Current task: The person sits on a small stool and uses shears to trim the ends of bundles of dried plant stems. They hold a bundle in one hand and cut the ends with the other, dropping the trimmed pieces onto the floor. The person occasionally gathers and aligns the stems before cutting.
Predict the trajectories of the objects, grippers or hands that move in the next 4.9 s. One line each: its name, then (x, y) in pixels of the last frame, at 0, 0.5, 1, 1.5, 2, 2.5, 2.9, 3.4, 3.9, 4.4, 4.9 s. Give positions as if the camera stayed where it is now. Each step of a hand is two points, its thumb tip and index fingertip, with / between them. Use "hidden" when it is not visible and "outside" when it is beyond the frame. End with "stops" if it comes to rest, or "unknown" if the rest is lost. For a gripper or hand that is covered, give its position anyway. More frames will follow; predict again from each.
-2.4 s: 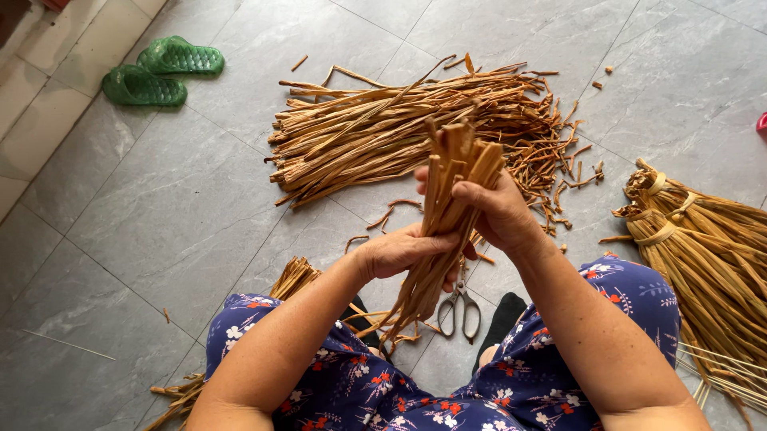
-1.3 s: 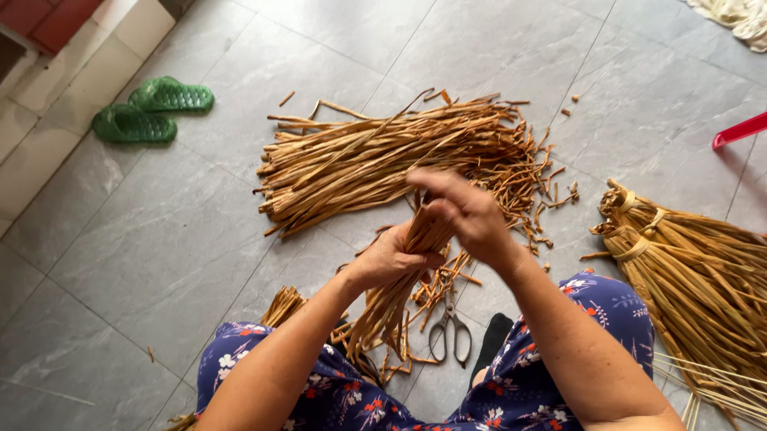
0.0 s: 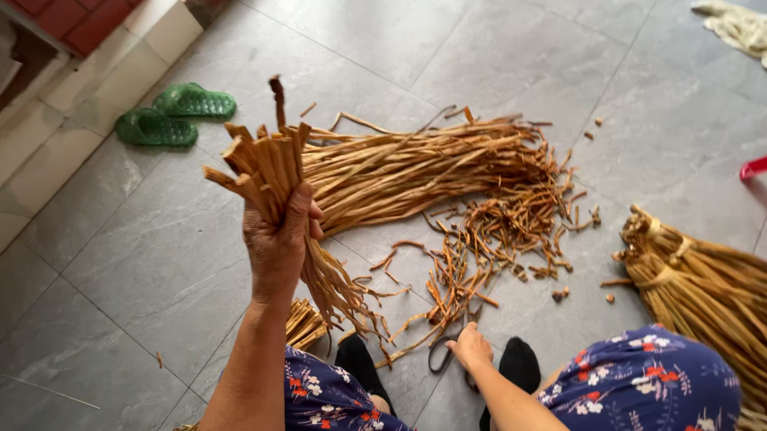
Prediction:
handful of dried plant stems: (294, 227) (310, 233) (306, 250) (350, 273) (385, 278) (387, 283) (400, 281) (417, 289) (412, 281) (413, 283) (420, 293)
dark metal shears: (459, 335) (456, 331) (477, 295) (506, 252) (474, 263) (471, 260) (473, 242) (502, 216) (505, 210) (512, 222) (470, 224)
left hand: (306, 187)/(299, 184) (322, 200)/(318, 199) (321, 201)/(308, 198) (368, 236)/(368, 246) (410, 245)/(409, 254) (399, 235)/(409, 239) (418, 246)/(425, 251) (443, 270)/(452, 272) (435, 257)/(447, 246) (438, 262)/(449, 246) (448, 276)/(460, 269)
right hand: (446, 345)/(468, 333) (448, 346)/(468, 333) (469, 312)/(481, 298) (491, 281)/(485, 238) (466, 293)/(460, 249) (464, 288)/(457, 251) (457, 273)/(466, 228) (482, 252)/(489, 209) (487, 255)/(493, 204) (482, 256)/(501, 215) (458, 254)/(472, 219)

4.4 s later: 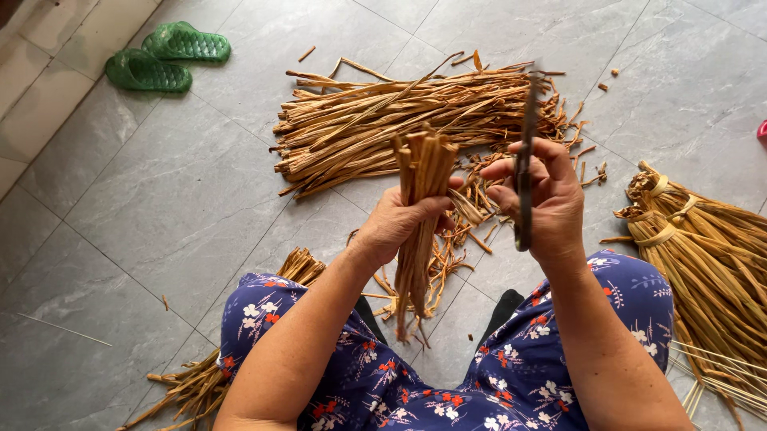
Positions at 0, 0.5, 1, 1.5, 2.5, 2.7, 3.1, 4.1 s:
handful of dried plant stems: (418, 221) (425, 230) (424, 227) (419, 225) (412, 221) (422, 227) (411, 224) (387, 216)
dark metal shears: (525, 165) (482, 168) (508, 161) (523, 155) (527, 162) (530, 155) (507, 184) (480, 198)
left hand: (445, 200)/(457, 185) (454, 214)/(467, 209) (455, 217)/(462, 209) (458, 216)/(457, 204) (437, 199)/(444, 191) (454, 212)/(460, 205) (432, 193)/(441, 190) (415, 190)/(420, 189)
right hand: (491, 192)/(515, 149) (467, 191)/(484, 157) (484, 182)/(501, 147) (498, 175)/(519, 141) (490, 191)/(514, 159) (492, 183)/(517, 153) (488, 202)/(504, 164) (477, 219)/(491, 187)

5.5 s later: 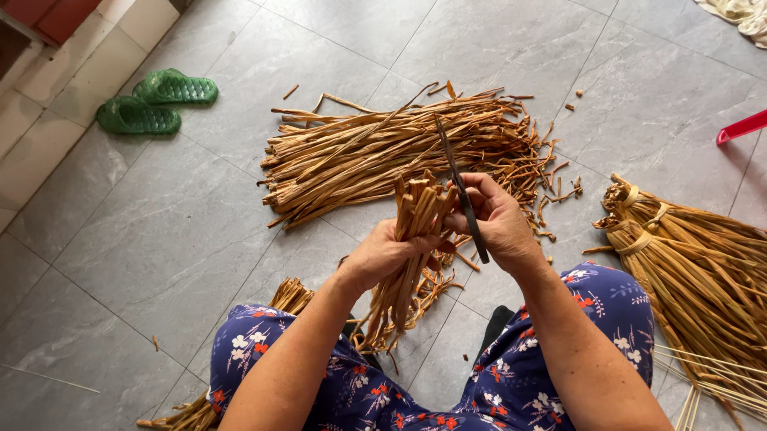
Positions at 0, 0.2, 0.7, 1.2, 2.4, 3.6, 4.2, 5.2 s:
handful of dried plant stems: (409, 251) (396, 241) (404, 240) (410, 248) (409, 249) (441, 198) (339, 203) (340, 250)
dark metal shears: (463, 195) (516, 166) (475, 180) (494, 173) (465, 185) (536, 159) (480, 223) (437, 251)
left hand: (434, 237)/(443, 233) (418, 214)/(427, 208) (428, 220)/(437, 211) (433, 228)/(440, 218) (435, 229)/(443, 223) (431, 216)/(453, 232) (295, 152)/(303, 157) (348, 236)/(365, 245)
right hand: (448, 218)/(452, 180) (480, 185)/(497, 164) (446, 208)/(460, 180) (460, 189)/(475, 170) (440, 207)/(448, 177) (463, 179)/(485, 161) (428, 267)/(441, 232) (432, 274)/(433, 239)

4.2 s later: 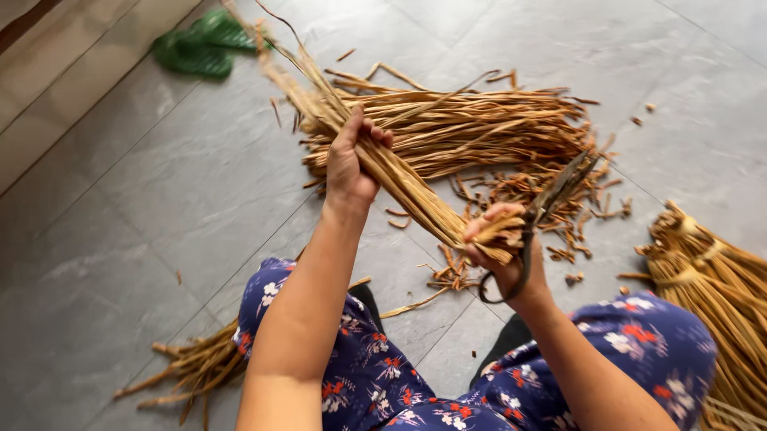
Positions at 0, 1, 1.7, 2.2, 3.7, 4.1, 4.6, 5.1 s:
handful of dried plant stems: (389, 170) (377, 218) (380, 224) (387, 226) (397, 225) (400, 225) (398, 224) (405, 228)
dark metal shears: (533, 218) (474, 238) (475, 246) (479, 240) (468, 241) (469, 241) (472, 239) (484, 233)
left hand: (354, 110)/(361, 116) (388, 205)/(403, 219) (397, 212)/(397, 223) (408, 223)/(414, 226) (409, 211)/(406, 242) (414, 217)/(407, 245) (410, 212)/(408, 241) (415, 219)/(408, 254)
right hand: (468, 251)/(489, 219) (465, 260)/(472, 226) (465, 259)/(463, 231) (467, 254)/(469, 226) (455, 254)/(453, 234) (458, 252)/(454, 234) (463, 255)/(459, 233) (470, 247)/(470, 220)

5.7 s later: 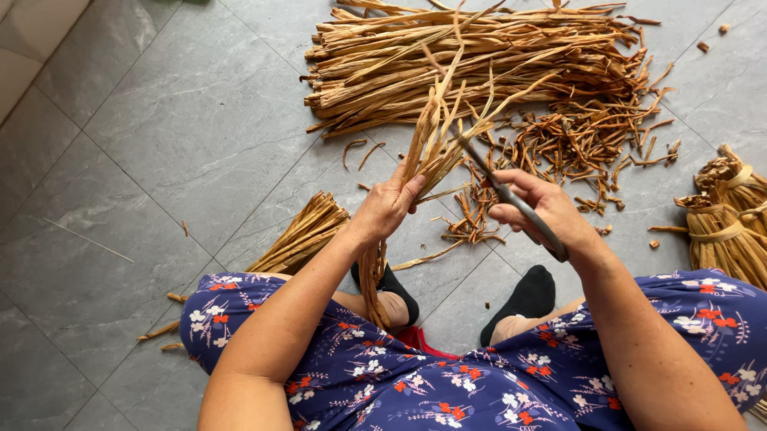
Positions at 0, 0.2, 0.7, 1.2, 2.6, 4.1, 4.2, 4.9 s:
handful of dried plant stems: (405, 189) (410, 194) (414, 205) (414, 211) (411, 205) (381, 192) stops
dark metal shears: (503, 192) (492, 197) (502, 191) (546, 172) (552, 188) (535, 182) (531, 184) (533, 192)
left hand: (422, 179)/(414, 151) (428, 186)/(420, 144) (434, 203)/(437, 163) (433, 210)/(441, 182) (421, 204)/(432, 185) (388, 191)/(393, 204) (388, 191)/(390, 205) (390, 195)/(391, 212)
right hand: (491, 213)/(489, 180) (481, 216)/(478, 185) (488, 205)/(486, 179) (538, 174)/(530, 164) (536, 201)/(534, 178) (529, 195)/(519, 181) (526, 198)/(514, 183) (519, 206)/(514, 190)

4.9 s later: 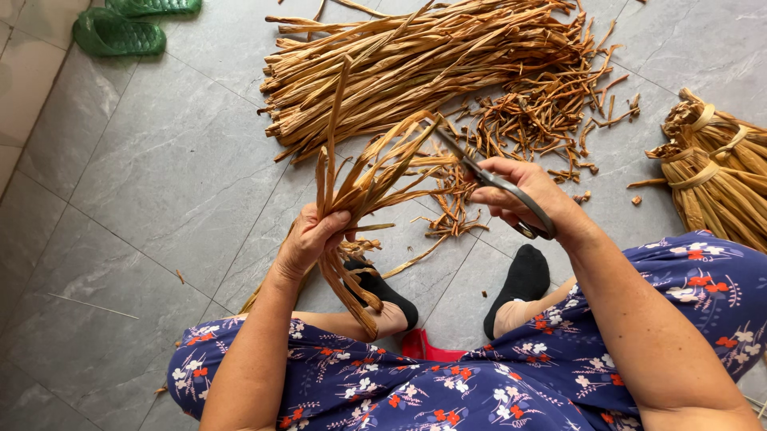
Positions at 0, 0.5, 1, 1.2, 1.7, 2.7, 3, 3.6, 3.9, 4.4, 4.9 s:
handful of dried plant stems: (339, 213) (343, 218) (318, 200) (320, 201) (326, 205) (323, 208) (322, 202) (319, 205) (314, 198) (327, 201) (316, 203)
dark metal shears: (488, 178) (481, 162) (504, 169) (468, 197) (476, 178) (526, 153) (489, 194) (496, 169) (450, 210) (457, 195) (447, 207)
left hand: (347, 211)/(353, 226) (351, 217)/(358, 228) (318, 186)/(331, 203) (319, 183)/(332, 202) (332, 190)/(338, 208) (328, 190)/(334, 210) (325, 188)/(332, 209) (320, 189)/(330, 211) (313, 180)/(327, 201) (331, 183)/(342, 207) (313, 184)/(329, 209)
right hand: (476, 195)/(471, 180) (478, 166)/(466, 167) (504, 178)/(486, 169) (471, 203)/(452, 195) (471, 185)/(459, 172) (518, 150)/(512, 148) (492, 184)/(474, 188) (497, 162)/(481, 166) (447, 212)/(436, 207) (450, 198)/(442, 196) (443, 203)/(433, 208)

